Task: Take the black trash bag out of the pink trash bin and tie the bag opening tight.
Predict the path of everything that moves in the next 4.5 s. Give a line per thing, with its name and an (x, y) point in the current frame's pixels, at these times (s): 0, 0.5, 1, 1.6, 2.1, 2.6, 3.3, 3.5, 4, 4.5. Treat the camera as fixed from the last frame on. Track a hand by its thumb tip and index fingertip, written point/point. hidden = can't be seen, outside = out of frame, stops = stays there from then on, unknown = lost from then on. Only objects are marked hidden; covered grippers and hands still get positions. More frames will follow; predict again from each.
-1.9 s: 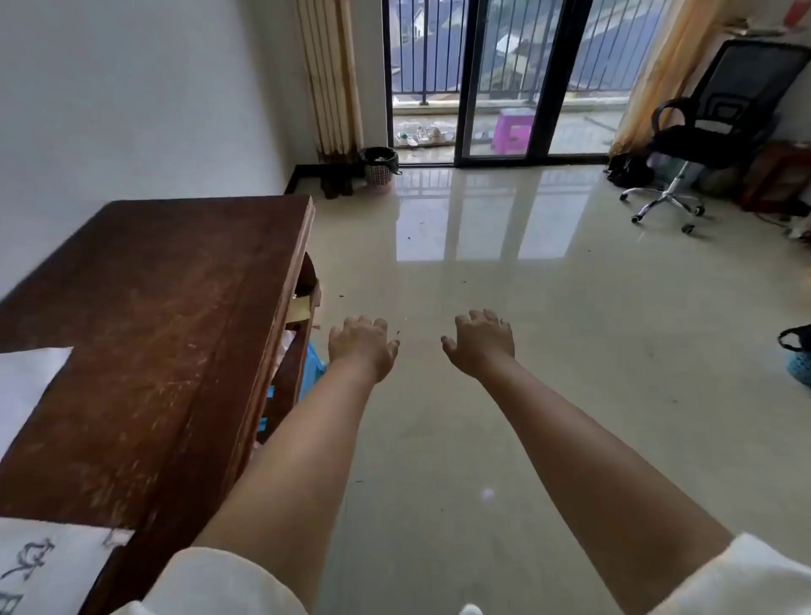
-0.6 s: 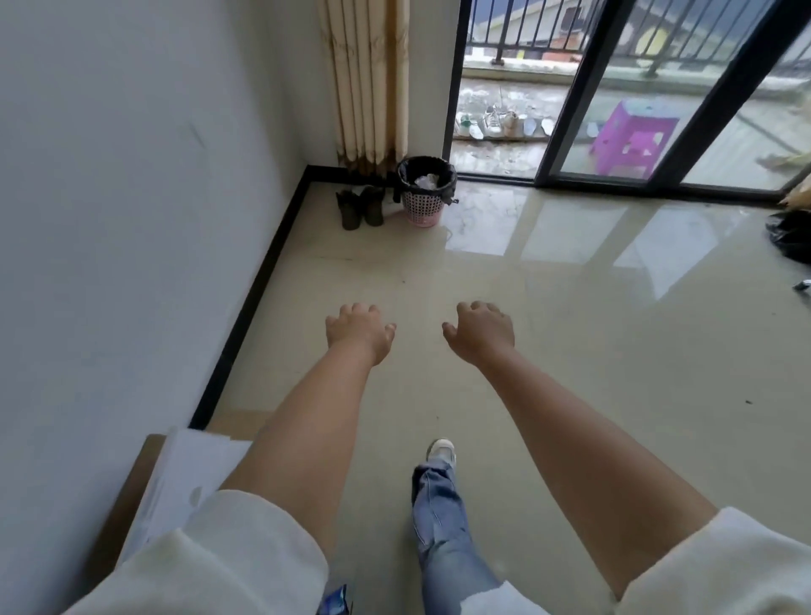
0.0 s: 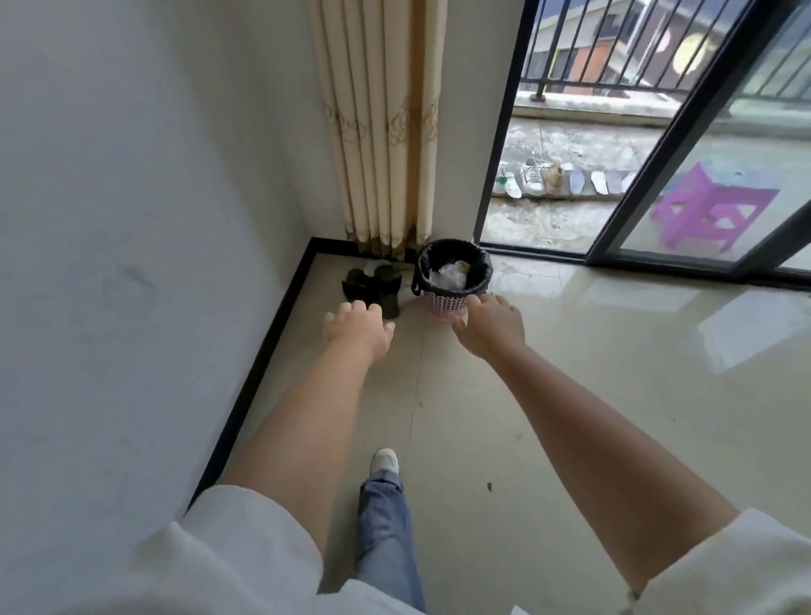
left hand: (389, 321)/(370, 312) (436, 197)/(425, 199) (436, 261)/(431, 259) (443, 286)/(439, 287) (441, 267)/(439, 271) (429, 275)/(430, 270) (431, 253)/(438, 254) (426, 272)/(438, 274) (416, 255)/(414, 253) (434, 221)/(432, 215)
right hand: (457, 315)/(470, 306) (478, 212)/(488, 216) (465, 274)/(472, 276) (452, 291)/(463, 294) (459, 279)/(462, 286) (466, 294)/(468, 287) (467, 255)/(462, 253) (465, 282)/(459, 283) (475, 263)/(482, 264) (495, 238)/(495, 237)

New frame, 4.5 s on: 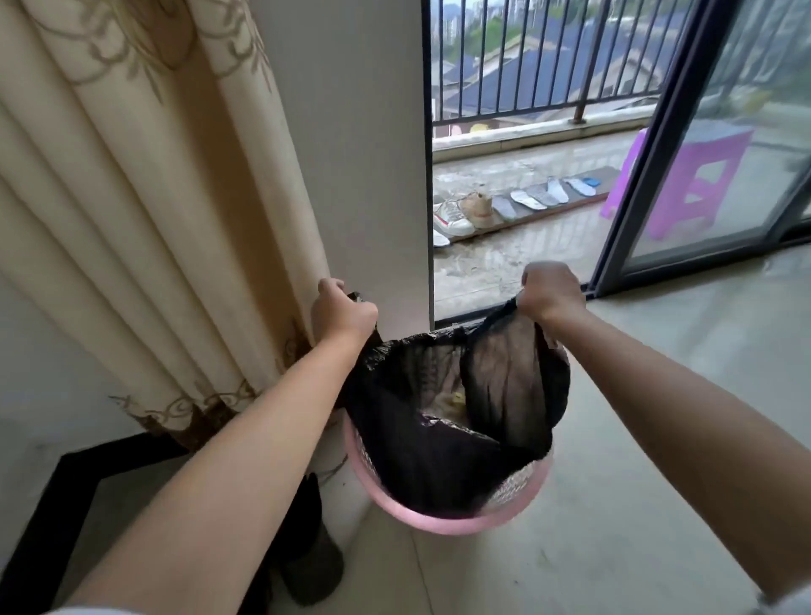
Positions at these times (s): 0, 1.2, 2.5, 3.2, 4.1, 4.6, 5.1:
black trash bag: (454, 412) (610, 340) (809, 507) (747, 519) (708, 535) (713, 547) (691, 545)
left hand: (353, 307)/(342, 294) outside (778, 366)/(758, 342) (678, 382)/(690, 384) (639, 420)/(664, 421) (651, 434)/(658, 447) (658, 441)/(653, 454)
right hand: (535, 293)/(525, 293) outside outside outside (775, 440)/(755, 446) (748, 469)/(745, 463) (710, 469)/(696, 457)

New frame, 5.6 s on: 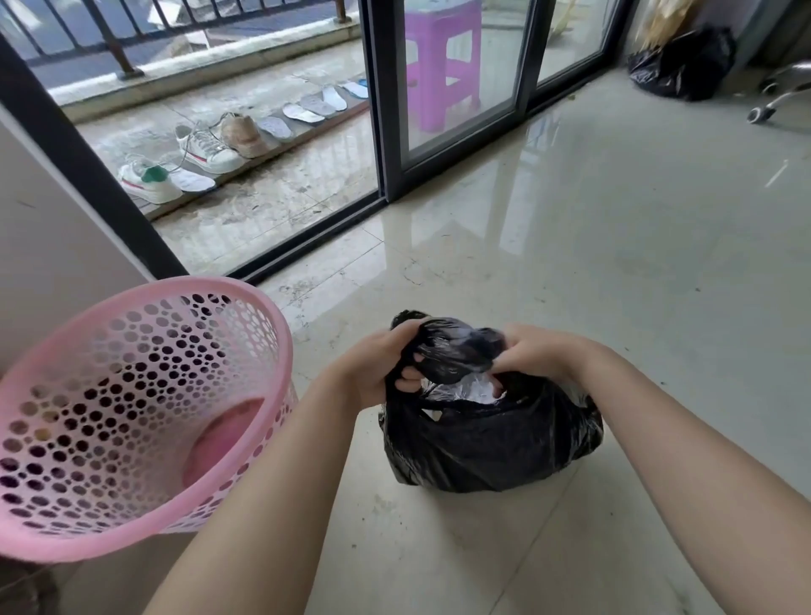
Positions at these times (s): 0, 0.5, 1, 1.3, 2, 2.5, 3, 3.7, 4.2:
black trash bag: (484, 425) (493, 418) (491, 413) (488, 408) (489, 402) (500, 429) (494, 437) (468, 431) (469, 451)
left hand: (433, 321)/(422, 348) (444, 322)/(462, 326) (432, 322)/(438, 309) (405, 301)/(412, 285) (385, 275)/(430, 287) (391, 338)/(379, 384) (434, 395)/(385, 413) (367, 351)/(368, 353) (428, 323)/(432, 332)
right hand: (486, 371)/(485, 395) (502, 322)/(495, 324) (490, 331)/(484, 319) (468, 318)/(459, 314) (559, 236)/(558, 249) (570, 318)/(612, 344) (528, 404)/(526, 385) (497, 390)/(537, 407) (553, 405)/(538, 407)

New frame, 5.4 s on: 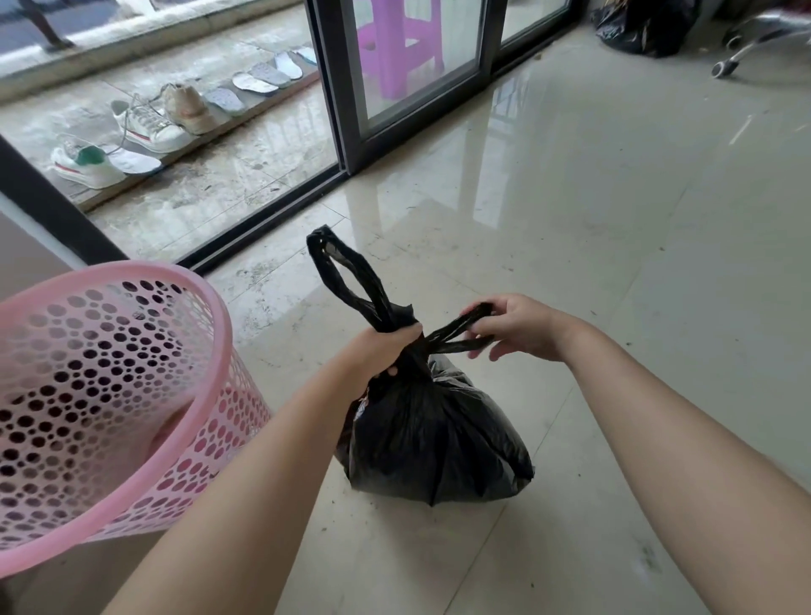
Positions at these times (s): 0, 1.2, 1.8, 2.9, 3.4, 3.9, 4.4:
black trash bag: (433, 434) (432, 434) (431, 424) (454, 433) (457, 427) (458, 437) (466, 441)
left hand: (421, 324)/(420, 349) (423, 355)/(434, 356) (424, 367)/(411, 380) (398, 352)/(399, 354) (397, 353)/(411, 333) (395, 389)/(397, 380) (434, 386)/(435, 375)
right hand: (470, 331)/(457, 327) (438, 360)/(454, 371) (459, 390)/(462, 404) (459, 376)/(449, 386) (451, 371)/(436, 377) (439, 361)/(431, 373) (436, 387)/(420, 380)

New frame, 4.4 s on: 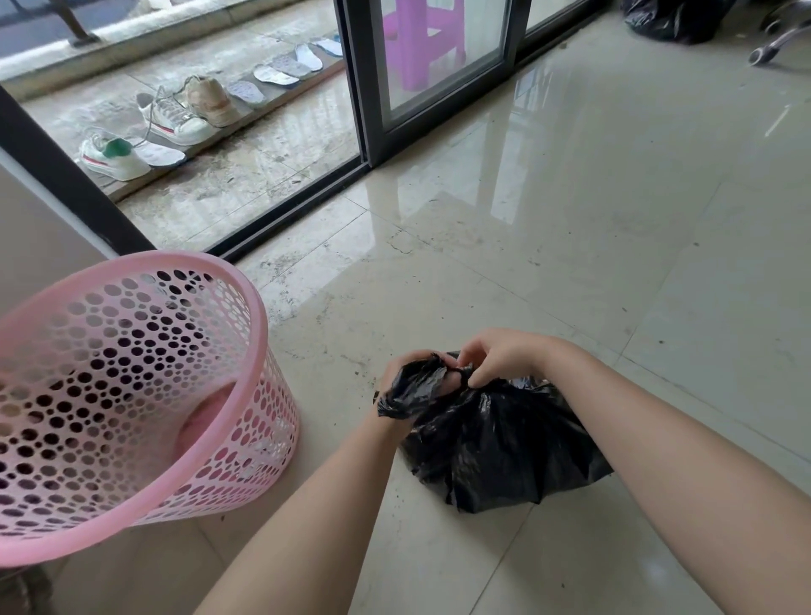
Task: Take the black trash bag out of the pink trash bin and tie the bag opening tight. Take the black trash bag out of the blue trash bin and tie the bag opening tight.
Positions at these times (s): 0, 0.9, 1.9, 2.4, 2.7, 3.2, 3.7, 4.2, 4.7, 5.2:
black trash bag: (501, 437) (510, 435) (508, 447) (488, 475) (458, 488) (462, 496) (481, 505) outside outside outside
left hand: (467, 381)/(471, 369) (425, 353)/(429, 357) (417, 349)/(421, 358) (379, 368)/(377, 372) (351, 387)/(346, 385) (377, 353)/(395, 370) (584, 274)/(562, 299) unknown
right hand: (469, 382)/(451, 374) (498, 382)/(481, 373) (499, 400)/(494, 403) (465, 427)/(487, 425) (458, 440)/(475, 453) (481, 438)/(494, 447) (662, 359)/(615, 348) unknown

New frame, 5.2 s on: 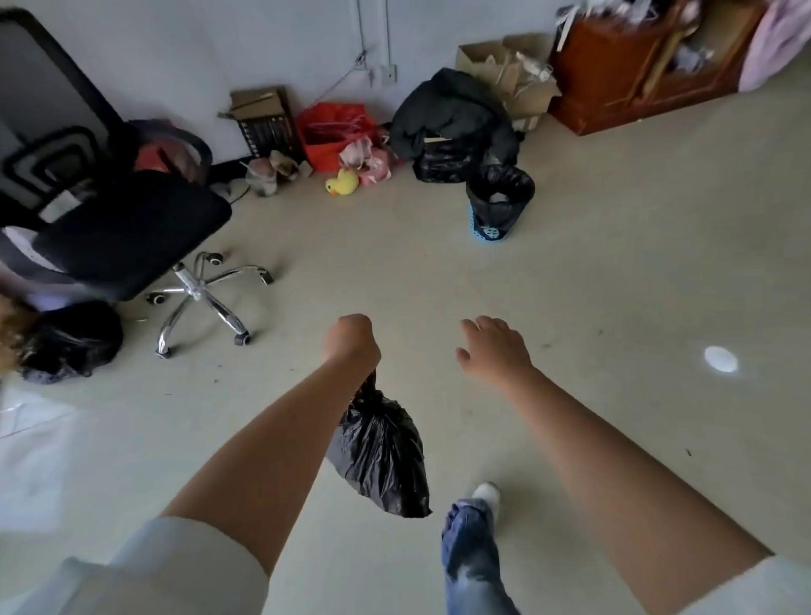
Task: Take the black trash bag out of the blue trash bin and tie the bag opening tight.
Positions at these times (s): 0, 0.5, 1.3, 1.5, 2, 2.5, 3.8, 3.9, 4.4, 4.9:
black trash bag: (380, 451) (428, 285) (436, 221) (435, 232) (435, 220) (436, 228) stops
left hand: (351, 347)/(366, 349) (411, 176)/(421, 169) (435, 149)/(436, 154) (438, 170)/(439, 174) (458, 162)/(456, 163) (521, 168)/(514, 172) (499, 194)/(495, 199) (500, 191)/(494, 192) (512, 199)/(506, 204) (508, 188)/(508, 196)
right hand: (461, 347)/(468, 329) (482, 160)/(484, 156) (467, 144)/(467, 142) (463, 161)/(462, 162) (490, 149)/(488, 149) (543, 167)/(538, 167) (517, 191)/(522, 191) (516, 189)/(520, 190) (521, 200)/(521, 198) (522, 187)/(526, 190)

